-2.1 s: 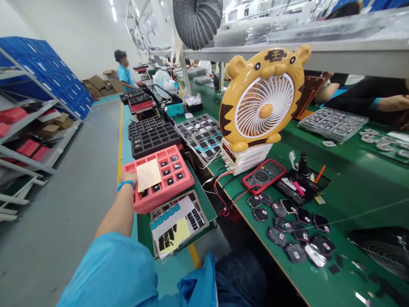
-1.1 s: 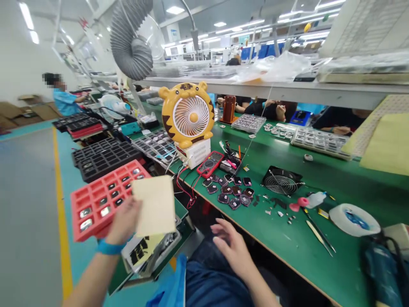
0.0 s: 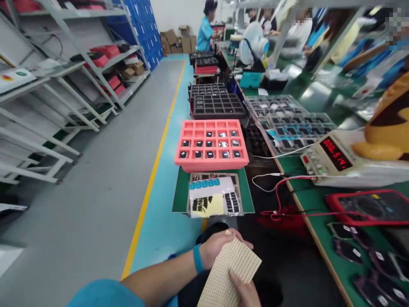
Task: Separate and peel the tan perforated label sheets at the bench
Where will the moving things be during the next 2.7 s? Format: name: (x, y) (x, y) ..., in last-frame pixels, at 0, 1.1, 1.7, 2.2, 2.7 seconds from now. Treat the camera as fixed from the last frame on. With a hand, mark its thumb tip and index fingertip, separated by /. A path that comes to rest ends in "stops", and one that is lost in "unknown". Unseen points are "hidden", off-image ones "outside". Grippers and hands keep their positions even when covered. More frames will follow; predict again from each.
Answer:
tan perforated label sheet: (229, 275) outside outside outside (171, 273)
left hand: (238, 235)/(243, 239) outside (201, 289)/(197, 262) (205, 277)/(202, 257) (165, 247)/(175, 242)
right hand: (235, 269)/(230, 262) outside outside outside/(183, 306) (169, 280)/(173, 288)

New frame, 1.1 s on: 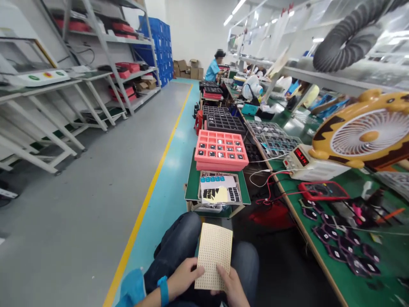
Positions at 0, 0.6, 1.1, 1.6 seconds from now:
tan perforated label sheet: (214, 256) (215, 253) (214, 251) (189, 235)
left hand: (206, 269)/(205, 270) (221, 228)/(213, 222) (223, 224)/(216, 221) (188, 213)/(190, 217)
right hand: (216, 267)/(209, 272) (219, 272)/(202, 257) (212, 263)/(201, 255) (188, 239)/(189, 250)

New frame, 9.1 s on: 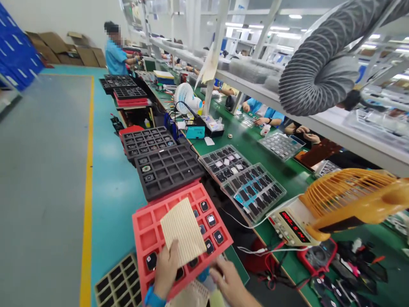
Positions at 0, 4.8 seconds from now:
tan perforated label sheet: (183, 230) outside
glossy tan label sheet with yellow backing: (190, 296) outside
left hand: (177, 239)/(180, 245) (172, 305)/(176, 301)
right hand: (206, 267)/(207, 272) outside

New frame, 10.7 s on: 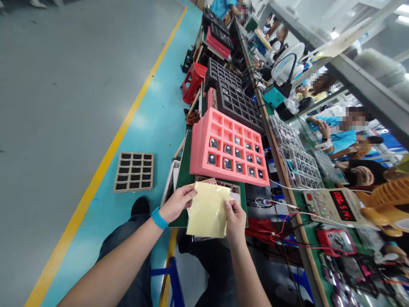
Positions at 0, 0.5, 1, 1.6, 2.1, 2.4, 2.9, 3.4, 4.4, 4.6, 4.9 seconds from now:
glossy tan label sheet with yellow backing: (208, 210) (177, 223) (193, 220) (200, 211) (205, 202) (187, 193) (198, 219) (206, 212) (199, 199) (195, 194) (194, 193)
right hand: (225, 200)/(225, 212) (202, 204)/(205, 201) (209, 205)/(210, 209) (209, 209)/(215, 219) (211, 206)/(211, 215) (197, 223)/(196, 215) (222, 204)/(225, 214) (232, 203)/(234, 212) (211, 208)/(211, 218) (201, 218)/(203, 224) (202, 218)/(207, 228)

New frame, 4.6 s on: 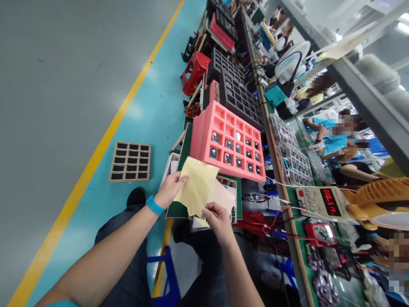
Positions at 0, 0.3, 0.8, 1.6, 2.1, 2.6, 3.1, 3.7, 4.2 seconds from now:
glossy tan label sheet with yellow backing: (196, 186) (195, 185) (193, 183) (195, 181) (189, 199) (197, 218) (200, 210) (197, 210) (196, 211)
left hand: (193, 178)/(191, 177) (190, 177)/(190, 177) (189, 176)/(188, 177) (188, 181)/(187, 180) (188, 180)/(193, 182) (203, 201)/(207, 187) (200, 196)/(202, 174) (200, 194)/(200, 189) (200, 195)/(199, 192)
right hand: (201, 209)/(203, 215) (202, 209)/(207, 219) (207, 207)/(204, 214) (213, 207)/(208, 212) (222, 206)/(215, 204) (227, 204)/(226, 199) unknown

